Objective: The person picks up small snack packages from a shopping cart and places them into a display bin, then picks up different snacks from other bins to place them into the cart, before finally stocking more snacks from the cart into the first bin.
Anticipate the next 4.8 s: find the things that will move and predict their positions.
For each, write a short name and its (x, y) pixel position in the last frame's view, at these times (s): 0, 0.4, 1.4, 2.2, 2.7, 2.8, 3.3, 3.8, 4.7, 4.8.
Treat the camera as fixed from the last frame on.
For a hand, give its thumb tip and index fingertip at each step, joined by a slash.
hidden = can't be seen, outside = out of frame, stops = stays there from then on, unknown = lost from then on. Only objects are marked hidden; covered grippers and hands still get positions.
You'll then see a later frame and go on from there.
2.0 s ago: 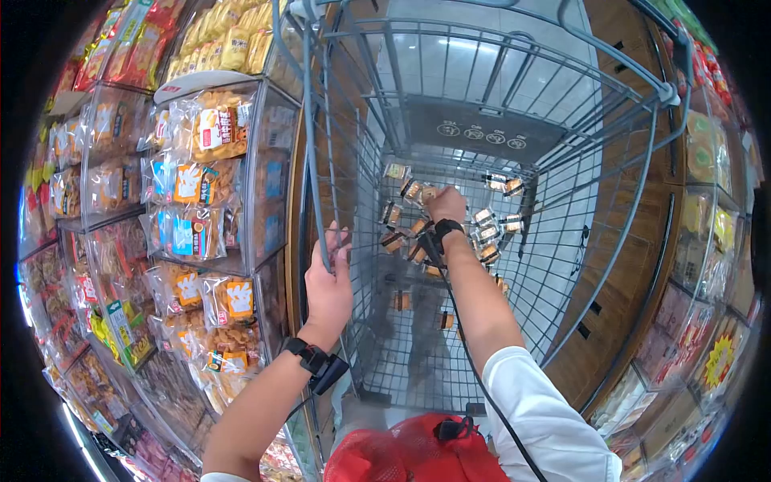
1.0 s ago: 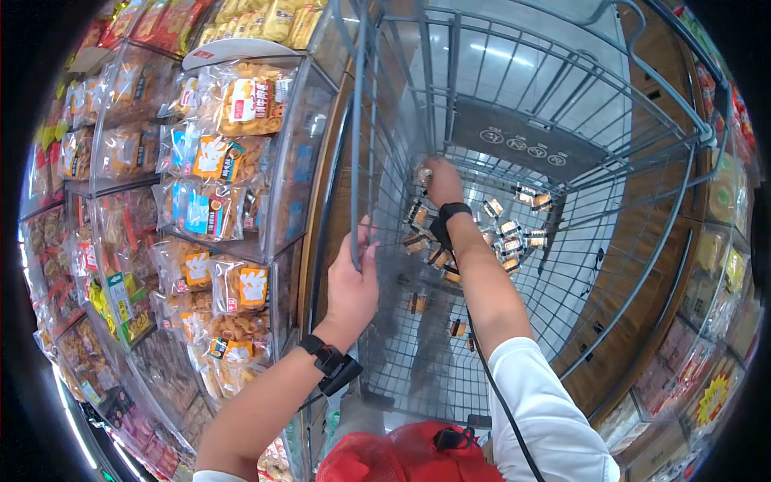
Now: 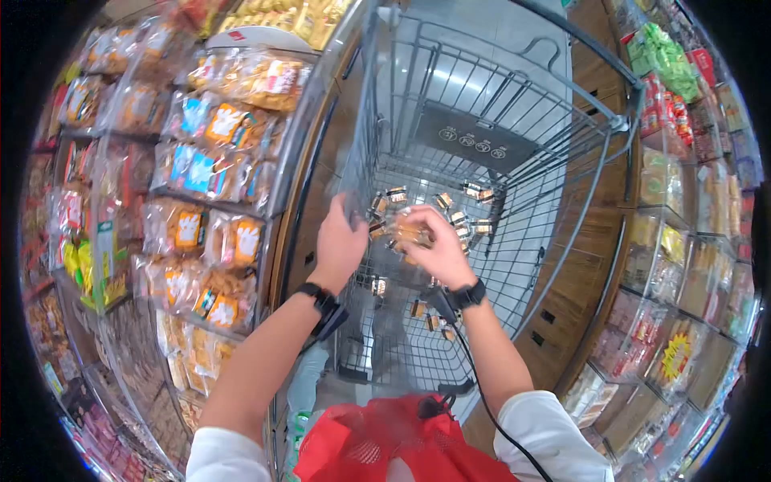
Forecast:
bunch of small wrapped brown snack cakes: (410, 231) (329, 440) (123, 453) (114, 421) (105, 409) (105, 405) (104, 394) hidden hidden hidden
left hand: (358, 216)/(347, 193) (288, 438)/(303, 385) (121, 452)/(119, 443) (122, 422)/(117, 409) (139, 438)/(119, 418) (140, 442)/(120, 422) (132, 437)/(119, 418) (118, 398)/(107, 391) (112, 373)/(100, 362) (110, 380)/(101, 371)
right hand: (407, 244)/(409, 222) (336, 450)/(325, 427) (127, 454)/(110, 453) (117, 429)/(107, 425) (112, 413)/(111, 410) (116, 412)/(116, 408) (120, 405)/(115, 401) (115, 403)/(111, 398) (450, 451)/(448, 450) (454, 445)/(451, 444)

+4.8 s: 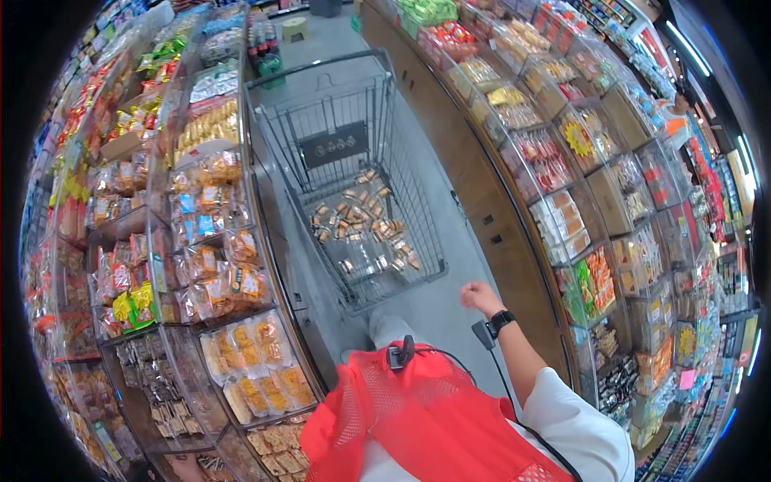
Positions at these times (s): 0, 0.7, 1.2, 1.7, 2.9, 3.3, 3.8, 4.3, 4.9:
bunch of small wrapped brown snack cakes: hidden (391, 223) (384, 230) (374, 195) (210, 362) (194, 410) (200, 402) (207, 417) (205, 400)
left hand: (177, 447)/(165, 443) (216, 450)/(203, 448) (257, 342)/(256, 336) (357, 197)/(349, 187) (228, 377)/(192, 359) (212, 402)/(178, 394) (212, 417)/(176, 403) (196, 440)/(189, 437) (213, 414)/(184, 402)
right hand: (460, 290)/(459, 294) (394, 232)/(398, 222) (386, 233)/(388, 224) (372, 196)/(376, 192) (213, 331)/(205, 322) (219, 415)/(186, 409) (220, 412)/(194, 381) (230, 422)/(205, 385) (216, 417)/(192, 385)

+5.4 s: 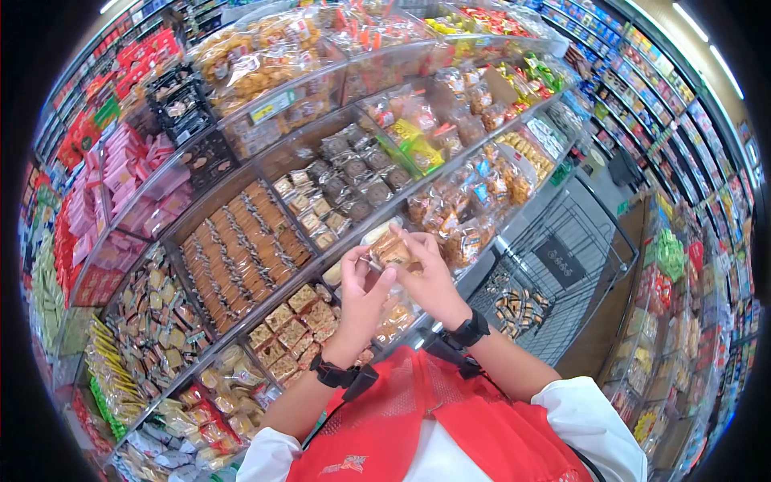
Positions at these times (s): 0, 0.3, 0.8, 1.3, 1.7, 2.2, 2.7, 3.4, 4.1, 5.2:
bunch of small wrapped brown snack cakes: (388, 252) (360, 257) (336, 265) (288, 228) (272, 232) (270, 226) (270, 223) hidden hidden hidden
left hand: (391, 269)/(371, 248) (359, 272)/(342, 249) (348, 281)/(325, 244) (267, 270)/(270, 241) (260, 274)/(264, 246) (261, 272)/(265, 244) (275, 243)/(268, 229) (288, 234)/(286, 232) (393, 300)/(385, 282) (398, 373)/(390, 379)
right hand: (391, 268)/(396, 226) (366, 282)/(369, 225) (350, 276)/(340, 243) (294, 237)/(284, 212) (277, 230)/(275, 228) (284, 233)/(281, 230) (288, 224)/(278, 216) (557, 372)/(555, 369) (531, 330)/(529, 329) (516, 308)/(520, 311)

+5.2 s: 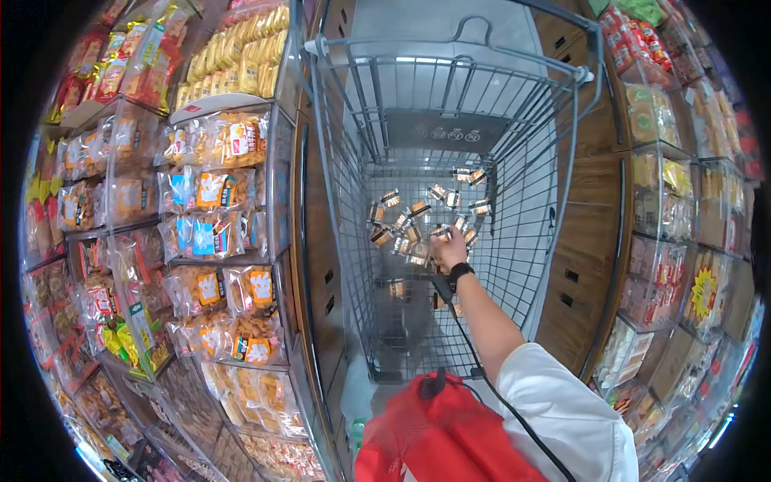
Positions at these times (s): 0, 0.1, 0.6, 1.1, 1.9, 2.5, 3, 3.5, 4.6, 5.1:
bunch of small wrapped brown snack cakes: (440, 236) (447, 241) outside outside outside outside outside outside outside outside
left hand: outside/(322, 480) (309, 476)/(313, 471) outside outside unknown
right hand: (431, 236)/(444, 227) (438, 239)/(444, 231) outside outside outside outside outside outside outside outside

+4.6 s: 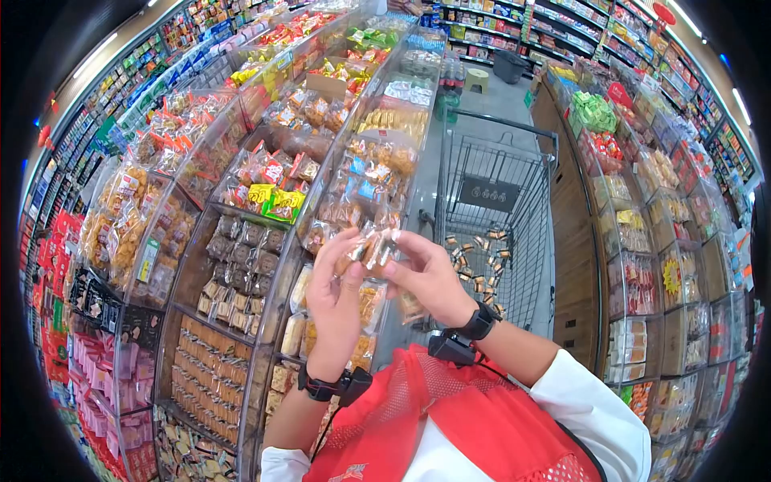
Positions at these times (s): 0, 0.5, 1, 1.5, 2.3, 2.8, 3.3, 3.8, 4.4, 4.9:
bunch of small wrapped brown snack cakes: (375, 253) (415, 287) (357, 281) (322, 312) (276, 341) (283, 329) (274, 318) (249, 325) (238, 346) (212, 358)
left hand: (362, 261)/(355, 235) (393, 303)/(393, 265) (342, 296)/(316, 261) (326, 321)/(321, 298) (255, 359)/(261, 347) (291, 348)/(259, 327) (259, 339)/(264, 324) (250, 333)/(249, 320) (257, 358)/(225, 349) (242, 388)/(232, 371)
right hand: (381, 268)/(378, 238) (417, 295)/(406, 255) (410, 286)/(393, 266) (343, 309)/(330, 306) (284, 320)/(264, 303) (294, 318)/(286, 299) (301, 291)/(297, 280) (266, 338)/(256, 321) (232, 348)/(233, 336) (221, 362)/(203, 350)

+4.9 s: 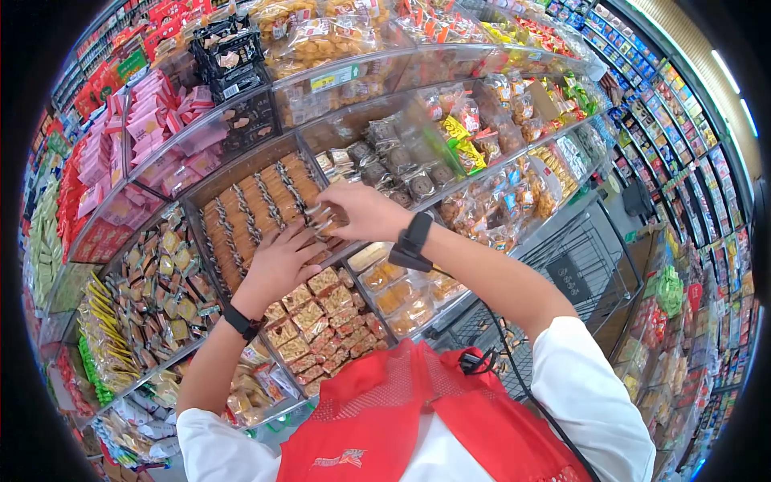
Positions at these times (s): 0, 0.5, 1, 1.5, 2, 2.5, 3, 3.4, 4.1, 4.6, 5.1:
bunch of small wrapped brown snack cakes: (324, 219) (313, 225) (307, 223) hidden hidden hidden hidden hidden hidden hidden hidden
bunch of small wrapped brown snack cakes: hidden hidden hidden hidden hidden hidden (513, 327) (507, 322) (509, 318) (484, 321) (558, 312)
left hand: (319, 270)/(321, 246) (310, 269)/(314, 248) (315, 265)/(319, 245) (377, 236)/(390, 231) unknown
right hand: (332, 232)/(321, 203) (325, 236)/(320, 227) (318, 232)/(308, 224) (473, 262)/(471, 256) unknown

